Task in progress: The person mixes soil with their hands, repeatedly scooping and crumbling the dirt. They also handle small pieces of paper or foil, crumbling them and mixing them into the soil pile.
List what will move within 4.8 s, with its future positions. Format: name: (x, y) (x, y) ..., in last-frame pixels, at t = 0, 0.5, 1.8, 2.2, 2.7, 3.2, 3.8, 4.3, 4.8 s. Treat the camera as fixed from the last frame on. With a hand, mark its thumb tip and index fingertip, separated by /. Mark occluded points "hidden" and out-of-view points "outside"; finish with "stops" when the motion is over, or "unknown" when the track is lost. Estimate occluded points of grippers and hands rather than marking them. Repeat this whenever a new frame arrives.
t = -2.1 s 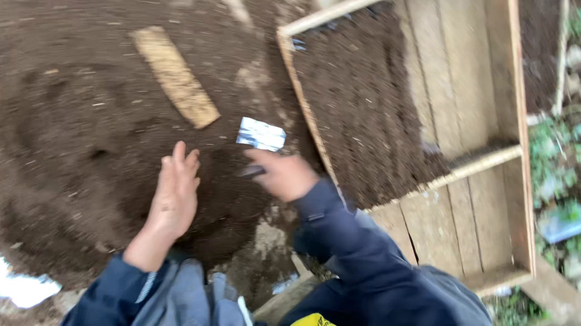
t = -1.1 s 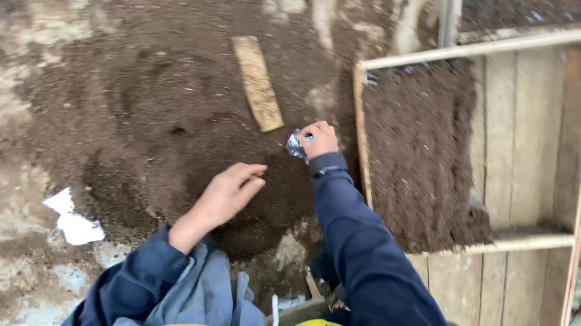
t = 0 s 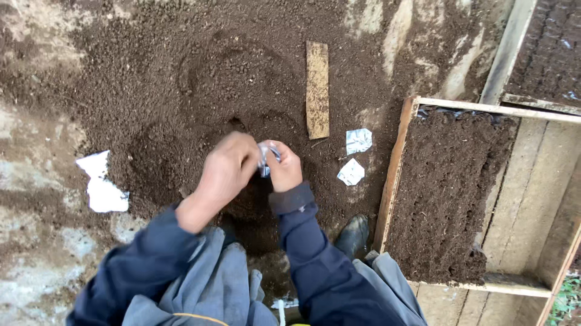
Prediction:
small clear plastic seedling bag: (267, 158) (233, 136) (222, 121) (227, 120) (238, 128) (244, 130) (241, 140) (350, 194) (478, 247)
left hand: (258, 163)/(256, 168) (233, 151)/(235, 149) (224, 146)/(227, 145) (226, 152)/(228, 139) (240, 159)/(238, 154) (242, 153)/(240, 153) (233, 123)/(240, 124) (311, 160)/(309, 146) (321, 168)/(326, 172)
right hand: (264, 155)/(263, 148) (293, 164)/(273, 156) (212, 49)/(206, 36) (249, 137)/(240, 124) (287, 136)/(284, 129) (284, 135)/(286, 123) (254, 148)/(251, 136) (345, 205)/(357, 175) (477, 252)/(472, 243)

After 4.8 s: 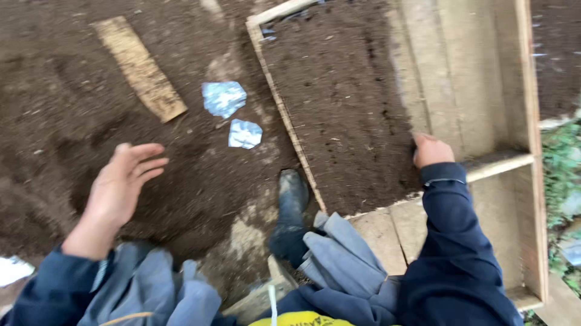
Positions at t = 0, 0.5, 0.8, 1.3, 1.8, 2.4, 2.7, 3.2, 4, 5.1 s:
small clear plastic seedling bag: (414, 148) (401, 145) (401, 145) (401, 145) hidden hidden hidden hidden hidden hidden
small clear plastic seedling bag: hidden hidden hidden (23, 151) (42, 166) hidden hidden hidden (4, 159) (44, 160)
bluish shiny plastic seedling bag: (223, 98) (220, 101) (237, 107) (188, 129) (220, 124) stops
left hand: (125, 155)/(150, 155) (134, 182)/(149, 177) (126, 174)/(132, 157) (44, 145)/(51, 152) (28, 175)/(25, 180) (54, 181)/(56, 170) (51, 183)/(53, 168) (34, 184)/(31, 171) (40, 190)/(37, 180) (66, 183)/(59, 171)
right hand: (417, 154)/(411, 146) (227, 101)/(236, 94) (228, 111)/(234, 109) (156, 138)/(160, 132) (82, 157)/(78, 156) (81, 145)/(82, 136) (65, 117)/(55, 117) (14, 137)/(22, 122) (113, 165)/(102, 131) (43, 160)/(35, 141)

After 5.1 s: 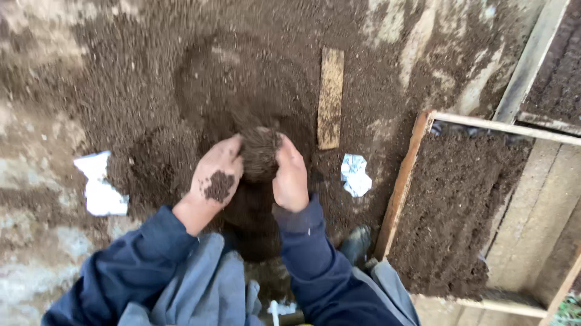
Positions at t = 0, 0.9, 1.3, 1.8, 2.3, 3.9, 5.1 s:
small clear plastic seedling bag: (250, 145) (356, 218) (479, 265) (492, 268) (492, 268) hidden hidden
small clear plastic seedling bag: hidden hidden hidden hidden (341, 211) (240, 141) (215, 137)
bluish shiny plastic seedling bag: (353, 165) (353, 165) (353, 165) (353, 165) (317, 202) (352, 165) (352, 165)
left hand: (243, 167)/(244, 154) (313, 180)/(319, 172) (345, 192)/(341, 197) (310, 191)/(320, 193) (326, 209)/(319, 190) (240, 164)/(241, 149) (222, 166)/(220, 160)
right hand: (270, 156)/(269, 135) (353, 220)/(355, 202) (482, 269)/(473, 254) (425, 224)/(432, 208) (325, 200)/(332, 188) (281, 136)/(279, 122) (245, 104)/(236, 101)

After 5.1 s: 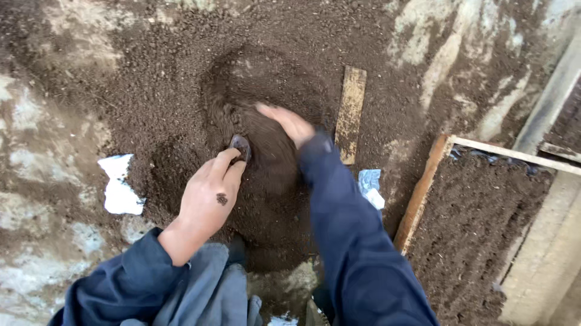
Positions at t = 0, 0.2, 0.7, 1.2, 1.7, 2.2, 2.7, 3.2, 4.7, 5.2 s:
small clear plastic seedling bag: (240, 148) (252, 146) (266, 155) (268, 154) (271, 163) (339, 223) (501, 294) (539, 313) hidden hidden
left hand: (242, 174)/(240, 168) (251, 175)/(251, 167) (260, 179)/(263, 175) (263, 177)/(263, 174) (259, 162)/(255, 156) (296, 183)/(295, 162) (332, 206)/(333, 200) (341, 225)/(343, 215) (254, 176)/(254, 164) (255, 180)/(253, 186)
right hand: (267, 113)/(258, 109) (291, 141)/(290, 133) (310, 163)/(308, 154) (305, 151)/(309, 140) (269, 163)/(272, 147) (311, 217)/(320, 192) (502, 297)/(495, 277) (431, 228)/(427, 214) (312, 167)/(310, 157) (322, 130)/(293, 117)

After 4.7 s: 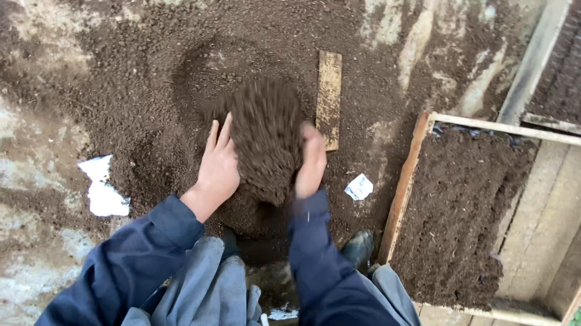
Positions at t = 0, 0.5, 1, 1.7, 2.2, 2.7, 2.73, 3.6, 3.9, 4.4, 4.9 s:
bluish shiny plastic seedling bag: hidden hidden hidden hidden (245, 153) (251, 146) (247, 147) (355, 210) (523, 259) (523, 264) hidden
bunch of silvery plastic bags: (359, 187) (359, 187) (359, 187) (359, 187) (359, 187) (359, 187) (359, 187) (359, 187) (359, 187) (359, 187) (326, 202)
left hand: (239, 160)/(239, 148) (240, 163)/(239, 169) (230, 174)/(235, 156) (246, 165)/(248, 145) (244, 165)/(248, 158) (242, 162)/(243, 153) (239, 160)/(241, 145) (308, 174)/(306, 162) (328, 183)/(327, 180) (326, 199)/(332, 193) (334, 210)/(335, 195)
right hand: (299, 150)/(297, 140) (301, 105)/(273, 96) (228, 63)/(220, 47) (258, 150)/(262, 132) (264, 149)/(268, 137) (264, 149)/(264, 132) (265, 148)/(262, 131) (351, 217)/(364, 190) (520, 268)/(520, 252) (468, 236)/(472, 225) (333, 202)/(341, 199)

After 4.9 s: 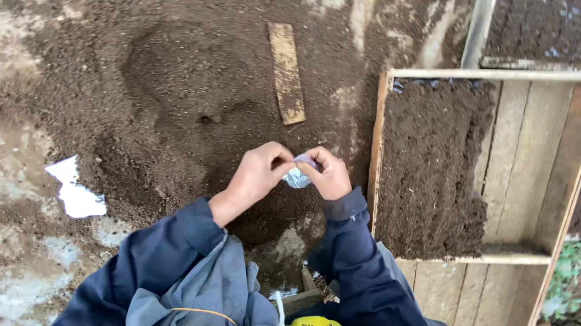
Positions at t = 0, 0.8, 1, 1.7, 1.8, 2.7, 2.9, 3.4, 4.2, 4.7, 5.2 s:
bunch of silvery plastic bags: (298, 174) (329, 153) stops
small clear plastic seedling bag: (300, 165) (238, 146) (238, 156) hidden hidden (184, 123) (183, 128) (213, 128) (208, 136) (199, 149) (327, 177)
left hand: (294, 173)/(293, 158) (232, 133)/(231, 132) (228, 156)/(232, 158) (202, 148)/(201, 145) (199, 156)/(197, 155) (181, 143)/(186, 136) (188, 151)/(186, 142) (204, 152)/(208, 142) (202, 151)/(201, 143) (182, 115)/(211, 125) (272, 147)/(282, 142)
right hand: (298, 168)/(305, 164) (238, 143)/(238, 137) (242, 141)/(244, 134) (241, 109)/(243, 103) (245, 94)/(232, 87) (145, 64)/(137, 67) (204, 113)/(199, 98) (226, 132)/(221, 113) (226, 121)/(219, 111) (203, 151)/(201, 135) (339, 183)/(332, 162)

